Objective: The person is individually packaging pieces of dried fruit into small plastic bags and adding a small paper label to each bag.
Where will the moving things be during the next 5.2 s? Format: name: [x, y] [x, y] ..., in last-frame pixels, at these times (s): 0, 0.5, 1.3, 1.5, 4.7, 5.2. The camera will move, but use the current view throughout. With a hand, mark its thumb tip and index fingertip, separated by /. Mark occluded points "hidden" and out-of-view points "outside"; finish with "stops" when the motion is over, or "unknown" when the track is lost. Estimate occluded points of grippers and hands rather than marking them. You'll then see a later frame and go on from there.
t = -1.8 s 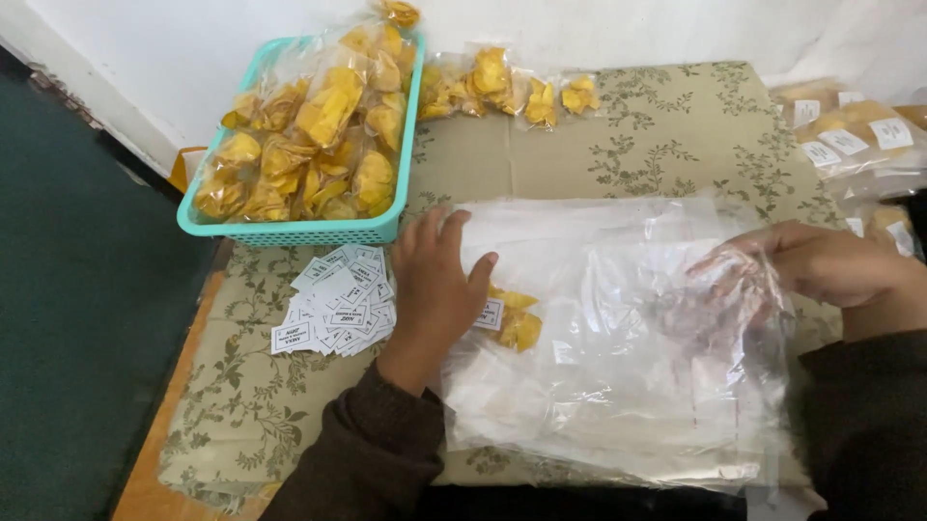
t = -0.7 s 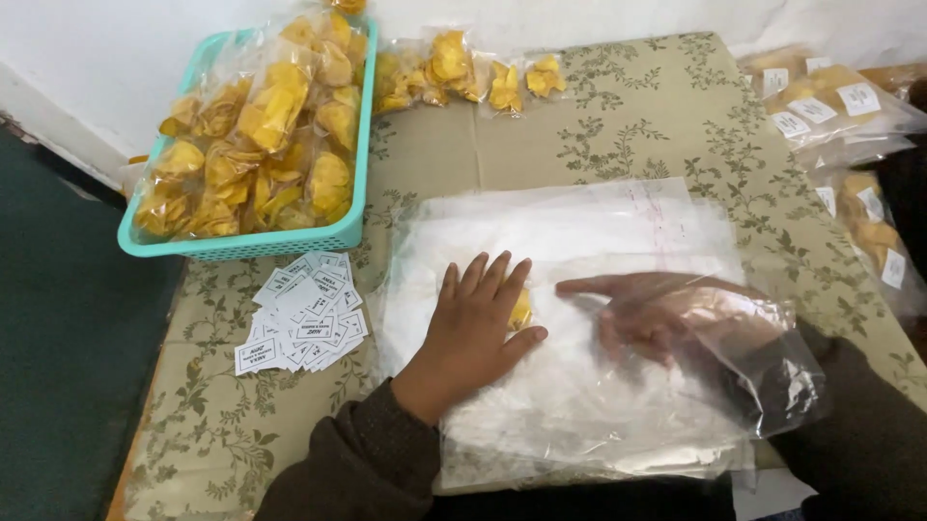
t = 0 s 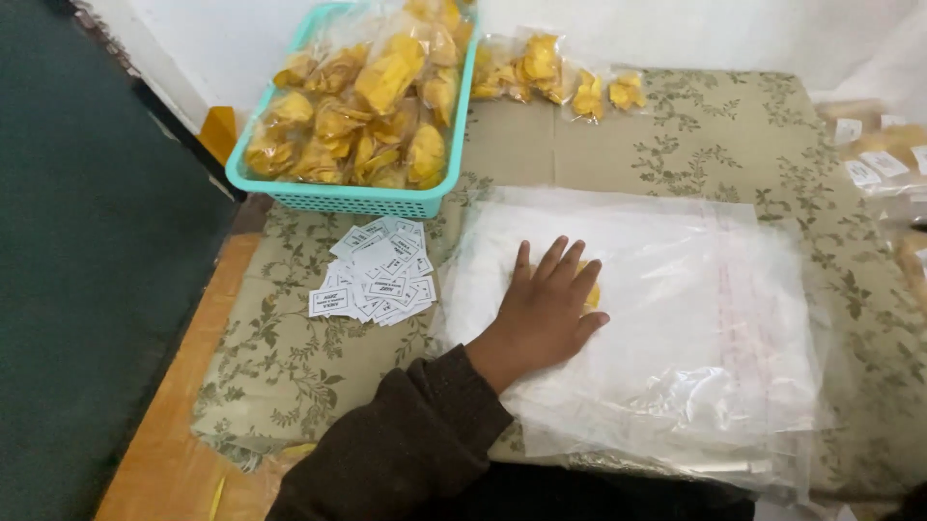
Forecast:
small clear bag of dried fruit: [587, 94] [587, 94] [583, 107] [617, 131] [562, 287] [562, 283]
left hand: [605, 317]/[594, 265] [618, 334]/[612, 278] [613, 317]/[605, 265] [609, 285]/[598, 240] [600, 290]/[590, 256] [595, 286]/[595, 260]
right hand: [893, 183]/[865, 153] [628, 178]/[632, 145] [591, 112]/[598, 113] [629, 126]/[628, 128] outside/[842, 400] [619, 271]/[611, 251]

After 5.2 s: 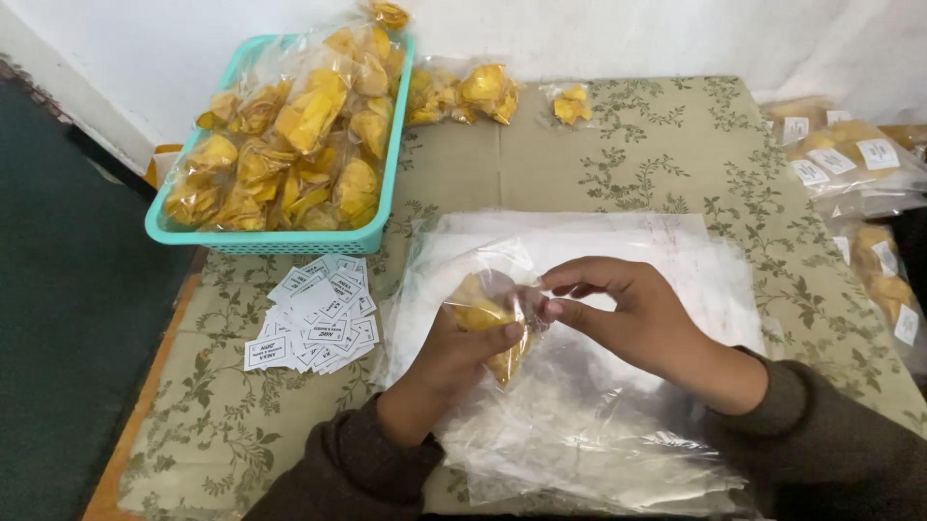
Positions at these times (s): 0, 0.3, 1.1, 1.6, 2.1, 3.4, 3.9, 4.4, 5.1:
small clear bag of dried fruit: [490, 326] [504, 327] [516, 306] [510, 294] [513, 309] [558, 451] [515, 450] [516, 384] [506, 363]
small white printed label: hidden hidden hidden hidden hidden [323, 297] [352, 295] [738, 138] [616, 316]
left hand: [523, 327]/[526, 297] [527, 333]/[528, 303] [504, 333]/[507, 269] [528, 312]/[492, 256] [552, 341]/[511, 278] [549, 443]/[613, 412] [505, 457]/[566, 438] [513, 370]/[579, 354] [511, 330]/[561, 328]
right hand: [549, 308]/[540, 287] [563, 297]/[562, 302] [698, 213]/[685, 159] [683, 215]/[683, 218] [707, 230]/[642, 228] [322, 310]/[326, 280] [367, 292]/[373, 294] [753, 125]/[760, 95] [643, 306]/[617, 304]

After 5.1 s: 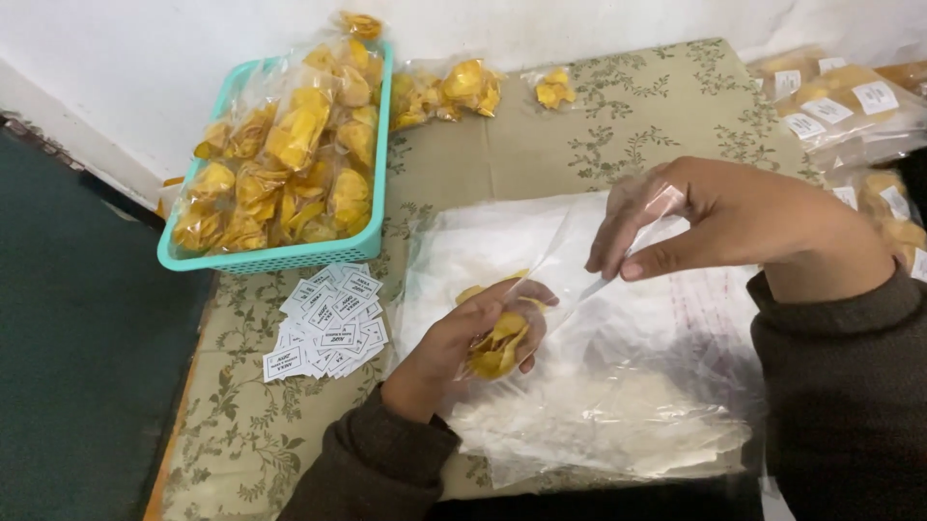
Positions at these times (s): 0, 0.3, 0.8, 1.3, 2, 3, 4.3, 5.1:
small clear bag of dried fruit: [498, 343] [492, 326] [468, 240] [471, 253] [473, 256] [485, 272] [492, 282] [495, 297]
small white printed label: [597, 285] [582, 256] [563, 193] [540, 214] [535, 219] [514, 252] [510, 255] [513, 272]
left hand: [500, 311]/[551, 305] [459, 267]/[526, 275] [450, 258]/[460, 238] [454, 252]/[462, 243] [485, 269]/[470, 249] [502, 282]/[488, 257] [481, 266]/[486, 260] [490, 271]/[496, 265]
right hand: [622, 273]/[598, 274] [598, 220]/[573, 225] [598, 183]/[582, 169] [561, 211]/[555, 205] [541, 223]/[541, 219] [530, 246]/[529, 229] [524, 245]/[523, 234] [526, 256]/[526, 242]

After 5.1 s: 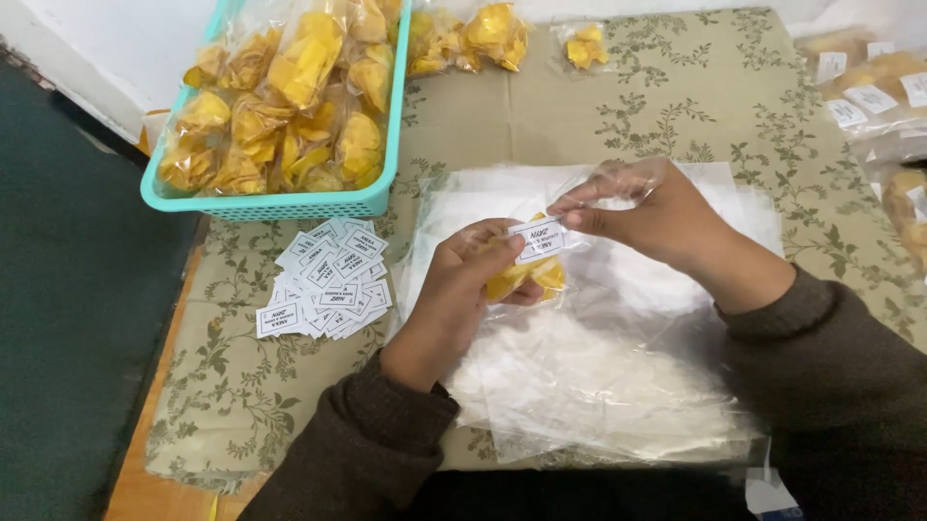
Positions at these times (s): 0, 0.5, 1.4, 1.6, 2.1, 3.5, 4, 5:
large clear plastic bag: [616, 330] [616, 330] [616, 330] [616, 330] [616, 330] [655, 316] [667, 323] [647, 344]
small clear bag of dried fruit: [517, 265] [502, 243] [499, 258] [503, 263] [552, 272] [781, 286] [695, 304] [546, 337]
small white printed label: [540, 239] [500, 210] [534, 238] [542, 246] [579, 255] [805, 256] [712, 283] [554, 328]
left hand: [517, 236]/[519, 230] [479, 221]/[485, 204] [520, 242]/[532, 251] [533, 255]/[533, 243] [555, 277]/[540, 229] [685, 285]/[681, 274] [747, 357]/[741, 334] [580, 373]/[574, 267]
right hand: [557, 223]/[557, 207] [657, 124]/[646, 101] [553, 258]/[578, 171] [542, 263]/[541, 232] [594, 239]/[574, 223] [814, 236]/[820, 249] [683, 322]/[630, 284] [615, 351]/[571, 330]

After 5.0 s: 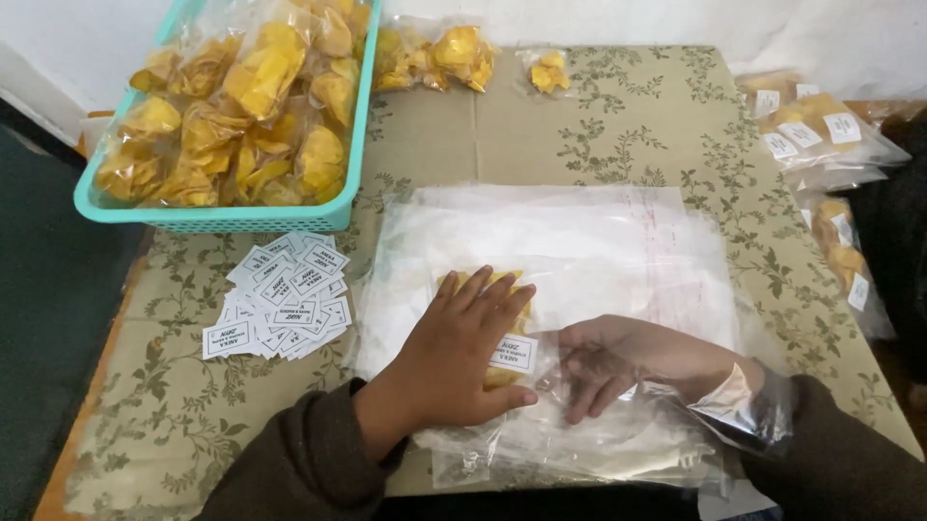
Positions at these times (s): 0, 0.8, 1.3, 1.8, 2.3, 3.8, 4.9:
large clear plastic bag: [601, 369] [594, 368] [583, 336] [579, 348] stops
small clear bag of dried fruit: [504, 362] [495, 370] [473, 360] [463, 371] stops
small clear bag of dried fruit: [547, 72] [547, 72] [547, 72] [547, 72] [547, 72] [516, 277] [474, 393]
small white printed label: [511, 353] [503, 359] [482, 340] stops
left hand: [536, 399]/[531, 292] [532, 403]/[530, 299] [522, 377]/[500, 280] [519, 390]/[506, 295] [518, 398]/[511, 298] [479, 367]/[501, 280] [518, 382]/[529, 371]
right hand: [571, 375]/[529, 354] [563, 388]/[524, 358] [874, 184]/[820, 167] [812, 194]/[737, 197] [595, 258]/[624, 255] [536, 344]/[533, 314] [611, 247]/[610, 251]

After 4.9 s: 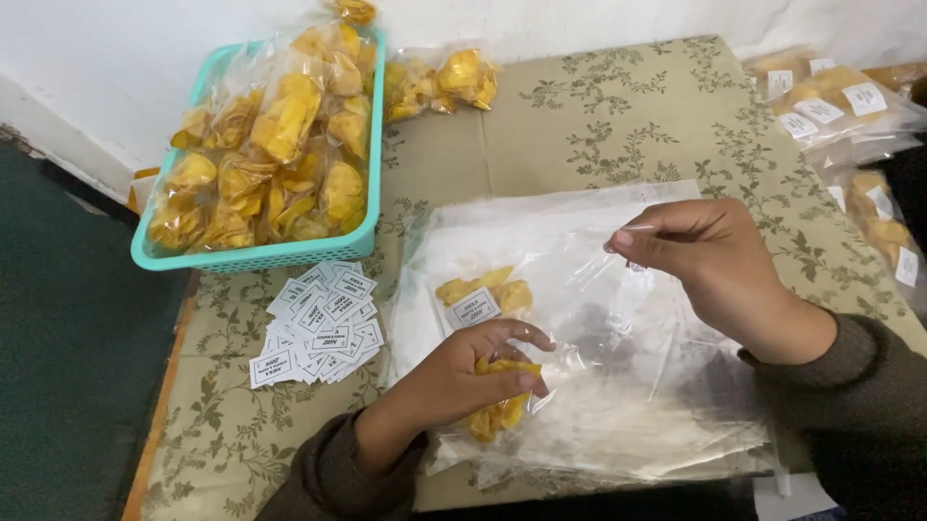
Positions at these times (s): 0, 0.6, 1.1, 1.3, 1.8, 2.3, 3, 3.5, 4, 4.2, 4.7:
small clear bag of dried fruit: [501, 397] [504, 379] [510, 382] [513, 383] [493, 367] [438, 312] [397, 323] [430, 364] [457, 373] [471, 367] [476, 361]
small white printed label: hidden hidden hidden hidden hidden hidden hidden [366, 249] [634, 124] [618, 174] [638, 226]
left hand: [537, 379]/[548, 368] [532, 365]/[508, 358] [537, 389]/[533, 362] [541, 394]/[535, 372] [513, 358]/[505, 346] [398, 274]/[450, 259] [321, 282]/[417, 258] [417, 324]/[489, 305] [466, 350]/[505, 337] [476, 355]/[510, 340] [490, 351]/[510, 340]
right hand: [616, 241]/[615, 244] [633, 229]/[629, 231] [635, 231]/[603, 247] [633, 242]/[611, 219] [726, 169]/[726, 140] [601, 358]/[575, 338] [417, 293]/[424, 285] [384, 272]/[389, 254] [641, 152]/[628, 138] [636, 186]/[625, 189] [636, 229]/[643, 241]

